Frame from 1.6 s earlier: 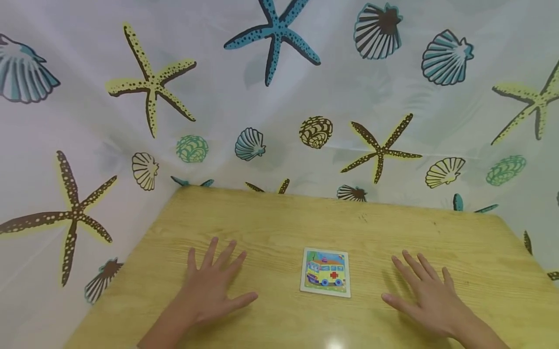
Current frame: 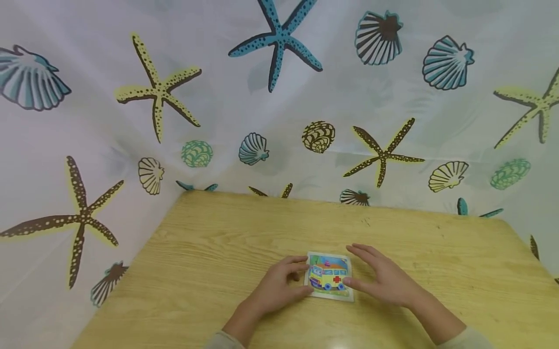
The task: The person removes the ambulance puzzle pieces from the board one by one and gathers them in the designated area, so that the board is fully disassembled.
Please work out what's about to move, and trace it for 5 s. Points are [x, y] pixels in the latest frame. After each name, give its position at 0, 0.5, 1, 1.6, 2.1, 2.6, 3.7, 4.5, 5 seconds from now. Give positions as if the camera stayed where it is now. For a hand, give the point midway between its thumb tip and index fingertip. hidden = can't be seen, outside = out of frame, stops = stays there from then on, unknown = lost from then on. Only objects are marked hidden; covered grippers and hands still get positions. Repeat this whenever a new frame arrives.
puzzle piece with green tree: [317, 262] [317, 262] [317, 262] [317, 262] [316, 260] [315, 261] [320, 260] [355, 256] [361, 261]
right hand: [324, 253] [311, 250] [298, 250] [297, 253] [295, 255] [295, 252] [304, 249] [334, 247] [341, 252]

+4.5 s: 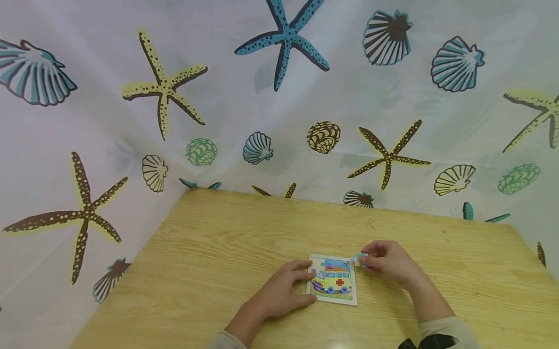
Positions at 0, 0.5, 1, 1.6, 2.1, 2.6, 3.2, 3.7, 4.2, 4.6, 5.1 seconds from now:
puzzle piece with green tree: [359, 259] [365, 263] [368, 266] stops
blue puzzle piece with red siren: [333, 265] [333, 265] [333, 265] [333, 265] [330, 264] [334, 262] [332, 262] [341, 259] [363, 255] [381, 256] [391, 266]
right hand: [337, 248] [344, 254] [339, 251] [310, 253] [305, 258] [305, 257] [310, 250] [320, 247] [340, 243] [355, 247] [364, 258]

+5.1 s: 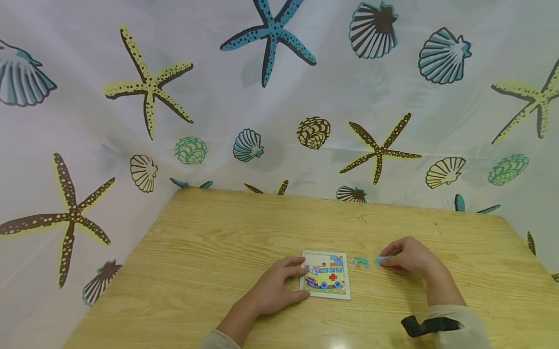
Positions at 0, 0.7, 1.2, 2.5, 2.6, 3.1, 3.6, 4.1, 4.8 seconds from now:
blue corner puzzle piece with orange stripe: [337, 261] [337, 261] [337, 261] [337, 261] [337, 261] [338, 263] [337, 263] [338, 260] [353, 257]
right hand: [356, 253] [346, 242] [326, 246] [312, 259] [312, 259] [312, 258] [312, 258] [317, 247] [332, 243]

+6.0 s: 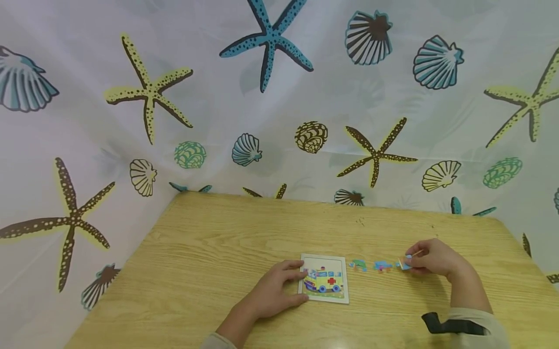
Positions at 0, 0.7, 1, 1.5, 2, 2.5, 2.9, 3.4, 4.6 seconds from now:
puzzle piece with ambulance windshield: [312, 276] [312, 276] [312, 276] [312, 276] [312, 276] [312, 276] [309, 273] [312, 273] [335, 270]
right hand: [379, 251] [375, 250] [358, 243] [331, 249] [306, 255] [298, 262] [296, 261] [296, 262] [316, 259]

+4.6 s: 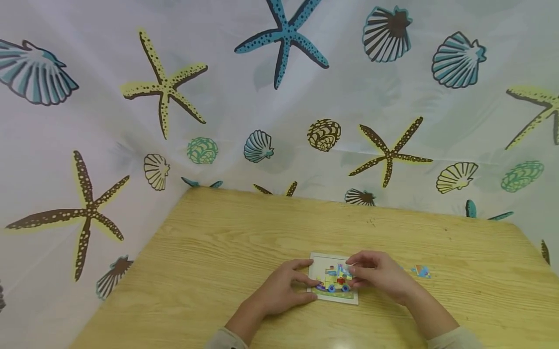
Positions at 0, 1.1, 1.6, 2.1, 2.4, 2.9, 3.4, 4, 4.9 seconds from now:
puzzle piece with ambulance windshield: [345, 270] [364, 282] hidden hidden hidden hidden hidden hidden [369, 281]
yellow puzzle piece with blue window: [331, 276] [331, 276] [331, 276] [331, 276] [331, 276] [325, 291] [327, 293] [348, 286] [395, 282]
right hand: [326, 258] [345, 267] [330, 260] [314, 258] [312, 261] [308, 272] [312, 274] [330, 269] [371, 269]

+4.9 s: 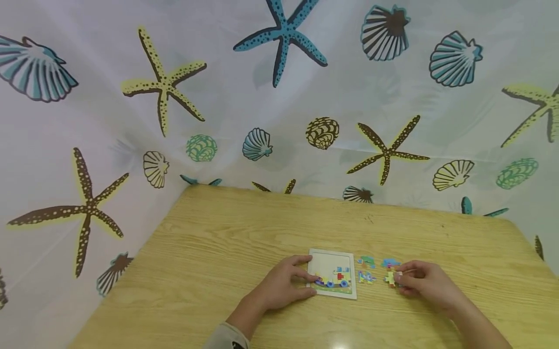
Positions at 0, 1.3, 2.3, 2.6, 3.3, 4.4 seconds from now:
puzzle piece with red cross: [343, 274] [343, 274] [343, 276] [342, 277] [350, 275] [410, 274]
right hand: [369, 266] [322, 266] [325, 264] [326, 264] [332, 259] [384, 262]

